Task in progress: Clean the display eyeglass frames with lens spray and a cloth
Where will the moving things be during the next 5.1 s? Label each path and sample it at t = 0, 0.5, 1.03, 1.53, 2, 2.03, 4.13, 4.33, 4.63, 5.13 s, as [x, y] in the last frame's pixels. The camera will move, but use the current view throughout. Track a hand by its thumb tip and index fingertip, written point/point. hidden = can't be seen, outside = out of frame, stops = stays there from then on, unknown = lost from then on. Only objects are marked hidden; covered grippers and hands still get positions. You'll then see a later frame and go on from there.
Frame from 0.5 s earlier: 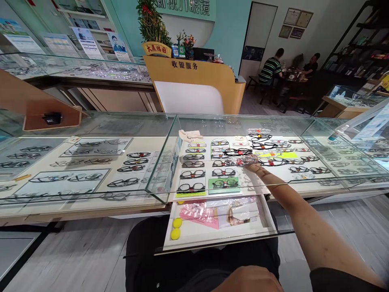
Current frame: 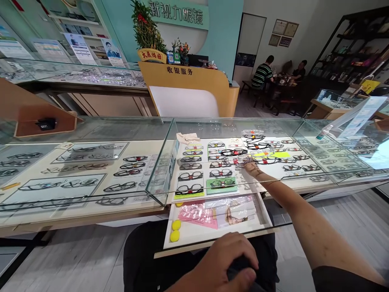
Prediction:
thin translucent eyeglass frames: hidden [239, 189] [226, 138] [225, 139] [226, 140] [226, 140] [229, 143] stops
left hand: [258, 282]/[257, 271] [197, 211]/[201, 211] [175, 161]/[174, 163] [175, 161]/[174, 164] [175, 162]/[174, 165] [175, 162]/[174, 165] [168, 157]/[168, 156] [169, 156]/[169, 157] [164, 160]/[168, 157] [166, 161]/[172, 159]

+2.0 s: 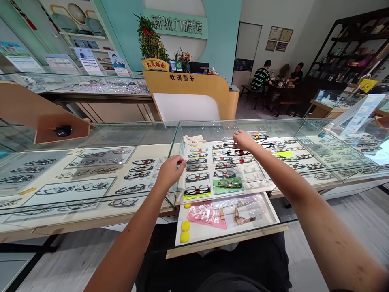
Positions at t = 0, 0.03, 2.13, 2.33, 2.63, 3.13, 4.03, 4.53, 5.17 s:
left hand: [185, 162]/[184, 165] [185, 162]/[184, 165] [178, 157]/[178, 156] [179, 157]/[178, 157] [175, 161]/[178, 157] [176, 161]/[181, 160] [176, 159]/[177, 160] [176, 161]/[178, 161] [178, 162]/[182, 161]

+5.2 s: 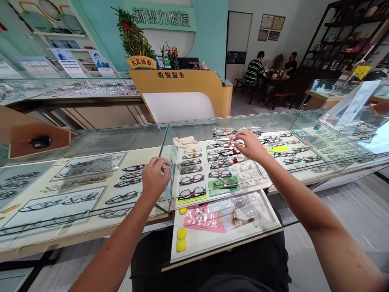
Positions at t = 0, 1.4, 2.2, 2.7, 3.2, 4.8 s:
dark oval eyeglass frames with red tags: [224, 185] [224, 185] [224, 185] [224, 185] [228, 180] [232, 204]
right hand: [235, 143]/[233, 142] [290, 141]/[292, 142] stops

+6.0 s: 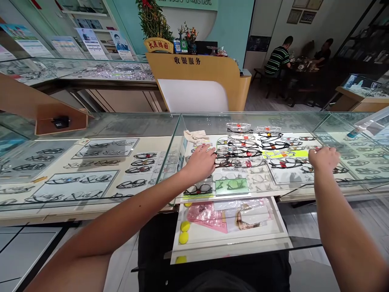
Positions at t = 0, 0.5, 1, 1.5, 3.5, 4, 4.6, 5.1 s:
bunch of dark-rimmed eyeglass frames: hidden hidden hidden hidden hidden hidden [231, 203] [231, 177]

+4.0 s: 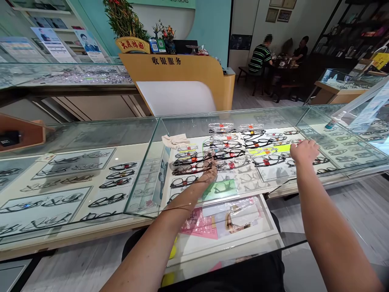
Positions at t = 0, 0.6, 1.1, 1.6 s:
bunch of dark-rimmed eyeglass frames: hidden [220, 209] [208, 190] [195, 148]

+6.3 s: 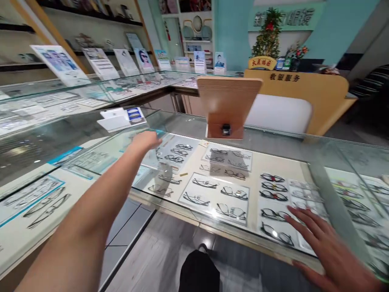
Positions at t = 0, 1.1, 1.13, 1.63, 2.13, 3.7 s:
beige cleaning cloth: hidden outside outside outside outside [332, 164]
left hand: [162, 142]/[155, 143] [346, 218]/[315, 188] [346, 217]/[315, 188] [336, 202]/[311, 183] [340, 204]/[310, 184] [337, 171]/[320, 165]
right hand: [298, 256]/[288, 222] outside outside outside outside unknown

